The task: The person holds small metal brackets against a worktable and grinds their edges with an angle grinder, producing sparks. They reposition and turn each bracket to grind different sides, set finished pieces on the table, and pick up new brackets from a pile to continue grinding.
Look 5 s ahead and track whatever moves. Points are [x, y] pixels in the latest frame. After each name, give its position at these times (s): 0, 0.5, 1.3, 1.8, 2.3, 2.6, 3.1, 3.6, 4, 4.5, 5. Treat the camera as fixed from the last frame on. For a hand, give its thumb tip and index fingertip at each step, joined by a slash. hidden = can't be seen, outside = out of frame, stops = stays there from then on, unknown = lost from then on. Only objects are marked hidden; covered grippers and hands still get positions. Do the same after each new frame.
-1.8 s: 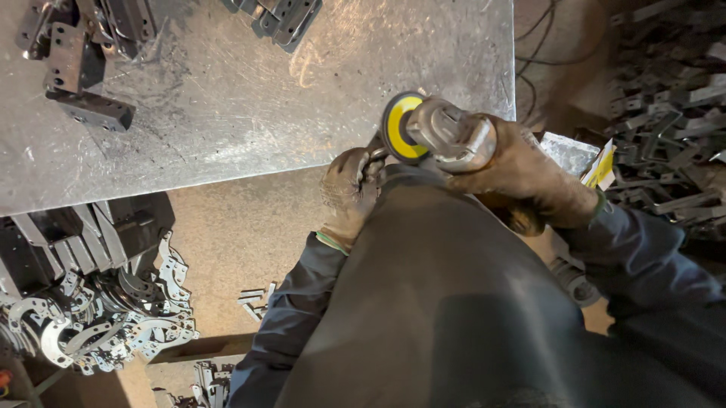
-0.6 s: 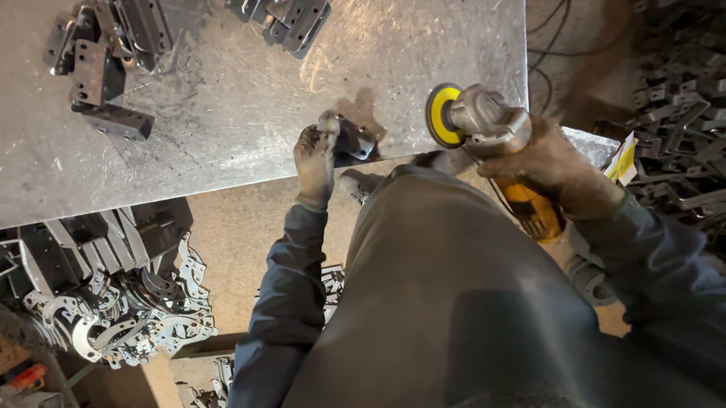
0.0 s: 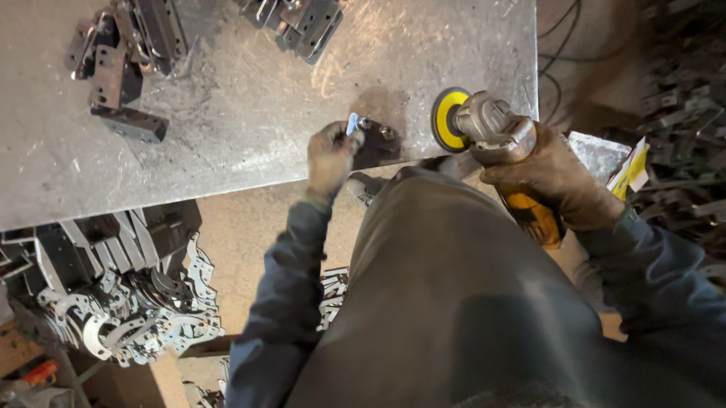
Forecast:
yellow angle grinder: [501, 138] [478, 136] [522, 138] [519, 145] [488, 151] [501, 150] [507, 153] [524, 151] [519, 148] [520, 149] [490, 143]
dark metal bracket with holes: [372, 136] [381, 155] [381, 141] [366, 137] [390, 145] [393, 150] [396, 164] [394, 173] [388, 167] [360, 141] [383, 154]
left hand: [358, 132]/[355, 130] [392, 154]/[393, 135] [380, 162]/[374, 143] [361, 160]/[355, 133] [403, 157]/[400, 139] [405, 164]/[400, 147] [400, 174]/[407, 160] [402, 178]/[407, 172] [399, 173]/[399, 164] [346, 130]/[348, 129] [396, 156]/[392, 142]
right hand: [485, 176]/[480, 140] [469, 183]/[455, 131] [500, 165]/[488, 128] [502, 178]/[495, 143] [481, 193]/[488, 133] [484, 191]/[484, 142] [494, 196]/[490, 147] [512, 192]/[494, 149] [508, 183]/[493, 146] [507, 185]/[494, 147] [486, 190]/[485, 128]

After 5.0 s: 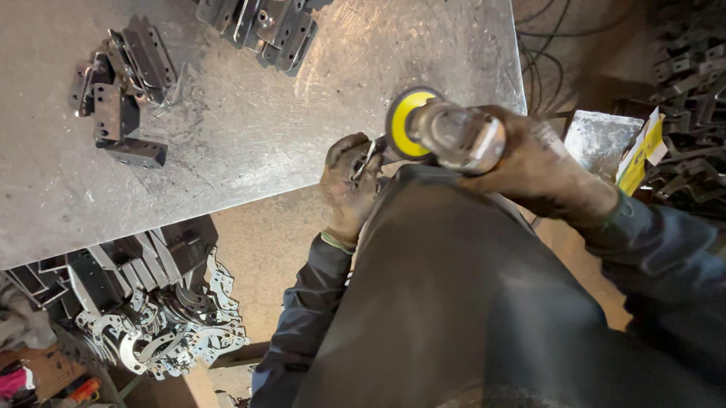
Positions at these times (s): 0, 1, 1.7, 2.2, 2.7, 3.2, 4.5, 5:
yellow angle grinder: [463, 137] [501, 129] [471, 72] [455, 85] [462, 87] [445, 112] [377, 163] [365, 156]
dark metal bracket with holes: [372, 156] [368, 137] [373, 125] [373, 125] [373, 125] [373, 125] [357, 129] [358, 126]
left hand: [376, 159]/[370, 145] [363, 158]/[364, 145] [491, 181]/[483, 141] [492, 152]/[495, 123] [488, 175]/[491, 140] [444, 214]/[449, 195] [336, 130]/[328, 117] [334, 130]/[328, 114]
right hand: [463, 185]/[458, 122] [489, 166]/[481, 128] [460, 116]/[453, 81] [475, 174]/[487, 101] [455, 166]/[473, 101] [404, 157]/[420, 115] [367, 196]/[400, 151] [358, 195]/[392, 145]

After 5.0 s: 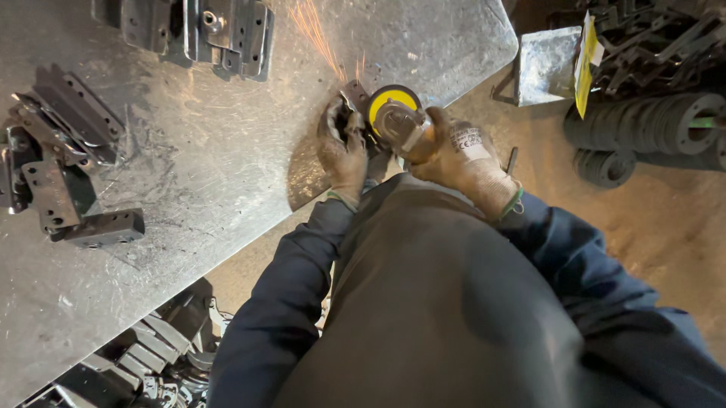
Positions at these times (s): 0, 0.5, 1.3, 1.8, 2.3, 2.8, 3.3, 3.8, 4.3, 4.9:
yellow angle grinder: [406, 127] [388, 98] [380, 70] [388, 103] [418, 134] [423, 129] [389, 69] [449, 121] [531, 64] [502, 47]
left hand: [354, 114]/[340, 99] [372, 130]/[340, 99] [372, 129]/[337, 96] [361, 129]/[336, 101] [365, 127]/[340, 100] [366, 127]/[338, 98] [371, 126]/[342, 95] [373, 121]/[347, 93] [377, 139]/[367, 113] [387, 157]/[325, 98]
right hand: [415, 172]/[430, 107] [403, 144]/[415, 77] [391, 119]/[407, 53] [404, 148]/[411, 87] [430, 178]/[439, 115] [434, 173]/[446, 113] [409, 116]/[413, 72] [472, 160]/[462, 101] [527, 111]/[528, 60] [511, 97]/[508, 29]

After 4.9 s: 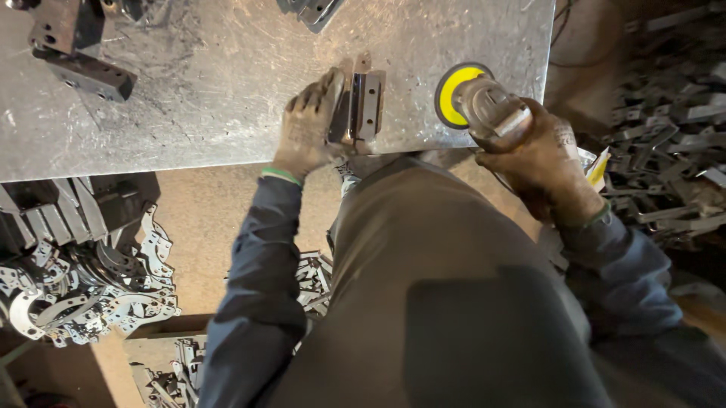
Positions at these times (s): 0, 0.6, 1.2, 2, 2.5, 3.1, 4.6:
yellow angle grinder: [495, 116] [455, 131] [447, 141] [402, 128] [403, 117] [390, 120] [378, 91]
left hand: [361, 153]/[334, 71] [366, 154]/[342, 67] [330, 134]/[345, 65] [377, 147]/[344, 80] [376, 147]/[344, 80] stops
right hand: [480, 159]/[507, 105] [443, 173]/[478, 121] [433, 181]/[470, 133] [401, 171]/[429, 120] [398, 163]/[428, 109] [391, 166]/[415, 116] [384, 137]/[409, 89]

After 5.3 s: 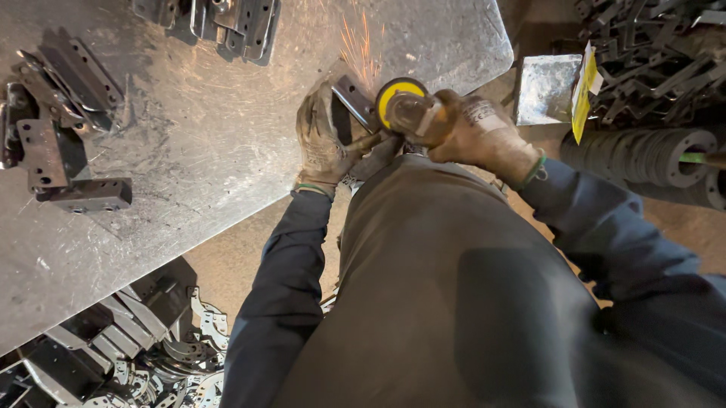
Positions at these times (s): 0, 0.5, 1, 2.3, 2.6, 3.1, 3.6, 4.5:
yellow angle grinder: [416, 116] [412, 109] [362, 59] [425, 45] [439, 49] [397, 65] [391, 66] [432, 48]
dark metal bracket with holes: [354, 108] [352, 106] [355, 109] [363, 103] stops
left hand: [379, 138]/[324, 85] [380, 136]/[325, 83] [378, 138]/[324, 86] [378, 139]/[326, 94] [370, 125]/[351, 115] [370, 132]/[360, 127] [372, 133]/[365, 131] [365, 125]/[329, 96]
right hand: [433, 156]/[438, 96] [429, 152]/[436, 88] [384, 99]/[391, 48] [431, 92]/[438, 38] [442, 99]/[442, 33] [420, 102]/[422, 40] [412, 104]/[418, 51] [439, 101]/[453, 33]

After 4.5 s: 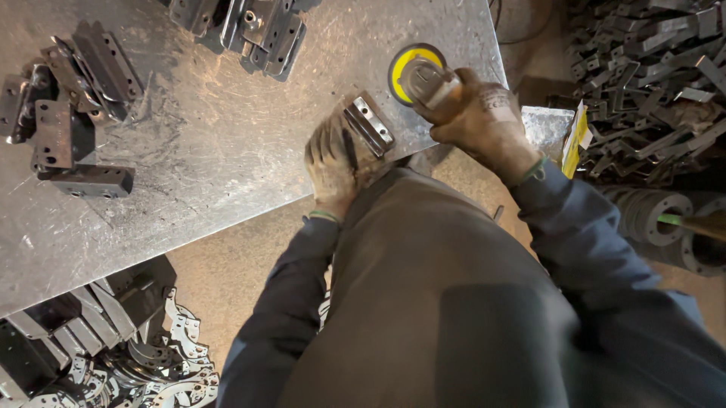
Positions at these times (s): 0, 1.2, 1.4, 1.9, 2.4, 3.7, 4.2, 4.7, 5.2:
yellow angle grinder: [433, 88] [406, 117] [406, 121] [406, 123] [481, 91] [540, 88] [543, 88] [564, 77] [556, 91]
dark metal bracket with holes: [369, 127] [371, 130] [371, 130] [370, 130] [369, 124] [447, 137] [474, 133] [438, 123] [472, 140]
left hand: [364, 149]/[334, 118] [386, 147]/[345, 103] [386, 150]/[344, 103] [391, 149]/[347, 102] [377, 153]/[342, 128] [433, 138]/[425, 126] [460, 141]/[458, 123] [417, 140]/[416, 123] [453, 134]/[450, 115]
right hand: [434, 136]/[453, 78] [420, 161]/[428, 105] [421, 163]/[428, 107] [424, 160]/[430, 103] [471, 133]/[489, 83] [549, 134]/[529, 77] [554, 131]/[534, 78] [564, 117]/[554, 76] [577, 132]/[547, 86]

